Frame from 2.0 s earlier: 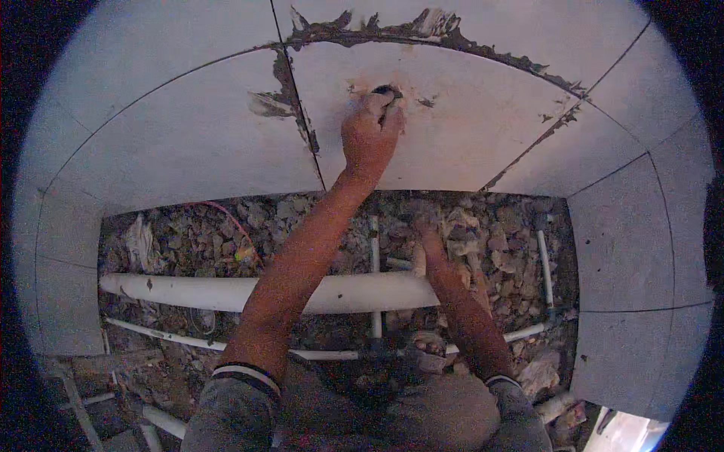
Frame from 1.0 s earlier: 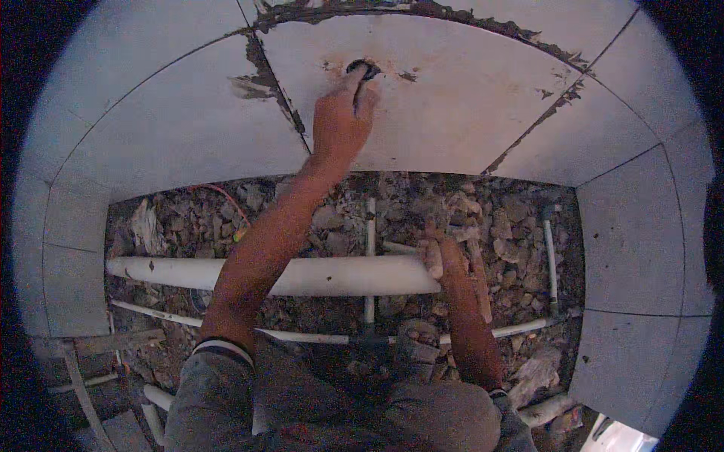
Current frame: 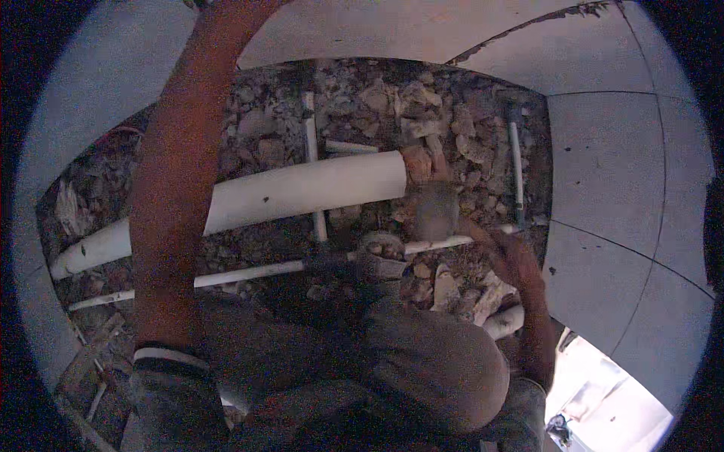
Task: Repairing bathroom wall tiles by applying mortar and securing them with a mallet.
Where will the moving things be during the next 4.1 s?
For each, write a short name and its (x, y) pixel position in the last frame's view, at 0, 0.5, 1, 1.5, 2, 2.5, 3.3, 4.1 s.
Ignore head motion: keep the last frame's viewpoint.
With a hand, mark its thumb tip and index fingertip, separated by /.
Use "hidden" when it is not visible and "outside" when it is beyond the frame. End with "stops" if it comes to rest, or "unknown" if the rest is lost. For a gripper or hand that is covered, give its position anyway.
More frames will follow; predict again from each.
rubber mallet with wooden handle: (458, 221) (454, 287) (447, 283) (383, 276) (350, 283) (341, 288) (417, 224) (447, 150)
right hand: (488, 248)/(495, 221) (473, 291)/(473, 280) (473, 295)/(474, 286) (408, 286)/(418, 278) (372, 302)/(359, 293) (365, 291)/(366, 278) (449, 239)/(449, 221) (463, 154)/(467, 133)

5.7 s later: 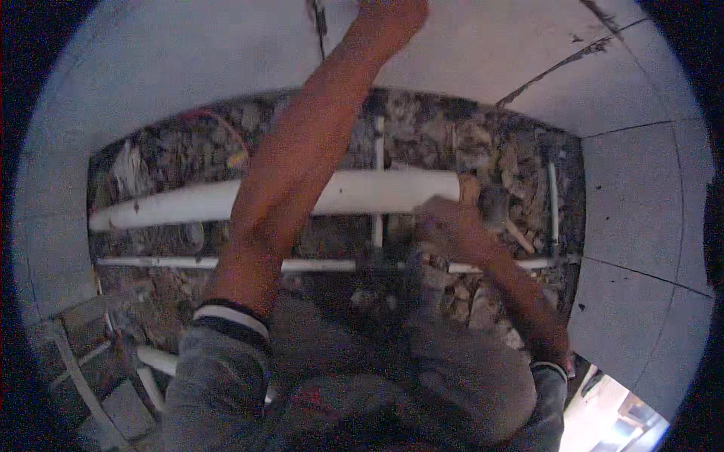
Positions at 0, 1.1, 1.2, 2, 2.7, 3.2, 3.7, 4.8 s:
left hand: (409, 2)/outside outside outside (421, 3)/outside outside outside stops
right hand: (432, 226)/(423, 206) (386, 264)/(391, 245) (387, 258)/(393, 239) (399, 246)/(405, 228) (394, 244)/(402, 228) (395, 243)/(403, 228) (395, 240)/(403, 226) (400, 238)/(409, 227)

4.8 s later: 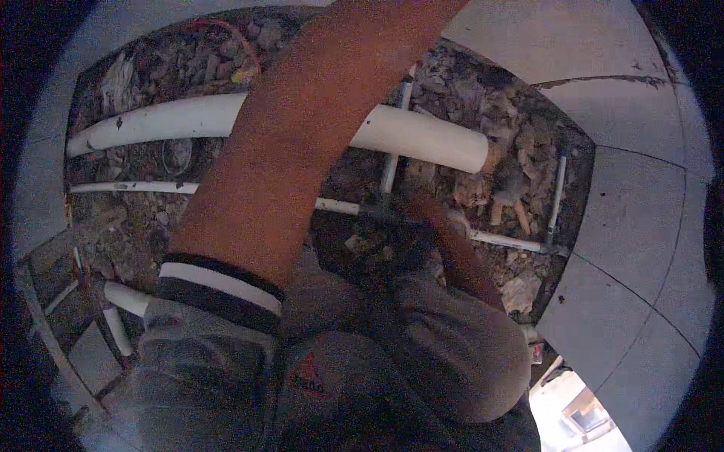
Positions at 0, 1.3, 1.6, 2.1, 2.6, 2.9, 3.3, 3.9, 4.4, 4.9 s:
right hand: (399, 185)/(409, 175) (407, 199)/(398, 184) (379, 218)/(368, 203) (382, 220)/(373, 203) (377, 222)/(364, 204) (372, 225)/(357, 206) (373, 211)/(359, 189) (532, 1)/outside outside outside

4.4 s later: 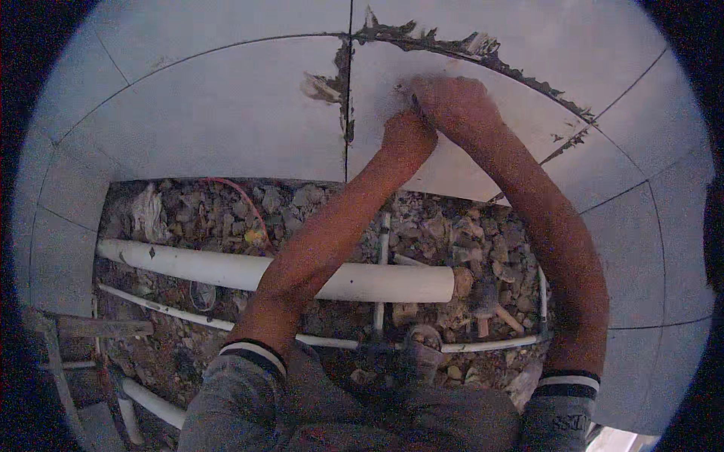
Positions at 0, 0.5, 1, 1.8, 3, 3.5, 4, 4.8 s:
rubber mallet with wooden handle: (494, 306) (494, 306) (494, 306) (494, 306) (494, 306) (494, 306) (493, 298) (499, 258)
left hand: (426, 125)/(422, 118) (423, 125)/(422, 111) (419, 119)/(414, 101) (424, 119)/(419, 106) (433, 116)/(417, 91) (430, 141)/(421, 118) (390, 257)/(383, 248) (375, 245)/(371, 233)
right hand: (429, 101)/(422, 89) (421, 104)/(410, 90) (443, 273)/(434, 260) (383, 351)/(372, 342) (381, 347)/(376, 338) (427, 322)/(431, 313) (488, 317)/(497, 300) (476, 307)/(484, 289)

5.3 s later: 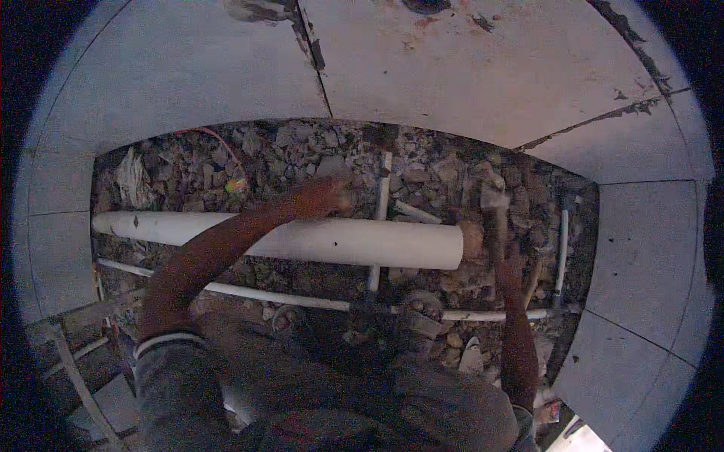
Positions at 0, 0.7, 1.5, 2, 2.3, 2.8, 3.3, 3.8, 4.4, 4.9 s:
metal hammer with wooden handle: (501, 226) (419, 149) (412, 153) (420, 163) (417, 160) (406, 142) (400, 143) (398, 147) (401, 151) (403, 140)
left hand: (343, 204)/(343, 184) (231, 219)/(227, 208) (229, 223)/(225, 206) (227, 220)/(222, 217) (225, 222)/(222, 211) (228, 221)/(222, 217) (229, 221)/(223, 213) stops
right hand: (498, 255)/(505, 239) (451, 178)/(441, 161) (449, 189)/(438, 170) (450, 189)/(439, 169) (455, 191)/(452, 182) (429, 174)/(421, 159) (424, 173)/(413, 156) (434, 182)/(418, 161) (428, 184)/(422, 164) (431, 183)/(421, 158)

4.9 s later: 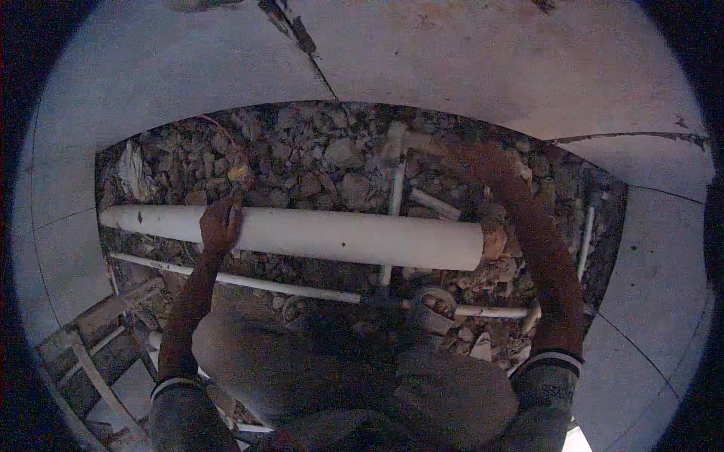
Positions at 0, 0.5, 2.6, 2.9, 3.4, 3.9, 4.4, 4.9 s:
metal hammer with wooden handle: (430, 145) (465, 160) (547, 205) stops
left hand: (238, 208)/(233, 197) (238, 209)/(235, 198) (239, 210)/(232, 192) (253, 204)/(245, 191) (240, 211)/(234, 199) (240, 210)/(235, 199) (251, 206)/(246, 190) (240, 209)/(231, 198)
right hand: (456, 174)/(447, 145) (491, 196)/(498, 167) (390, 105)/(387, 104) (416, 108)/(415, 100) (375, 113)/(376, 106) (397, 108)/(390, 103) (412, 114)/(412, 106) (369, 111)/(386, 99)

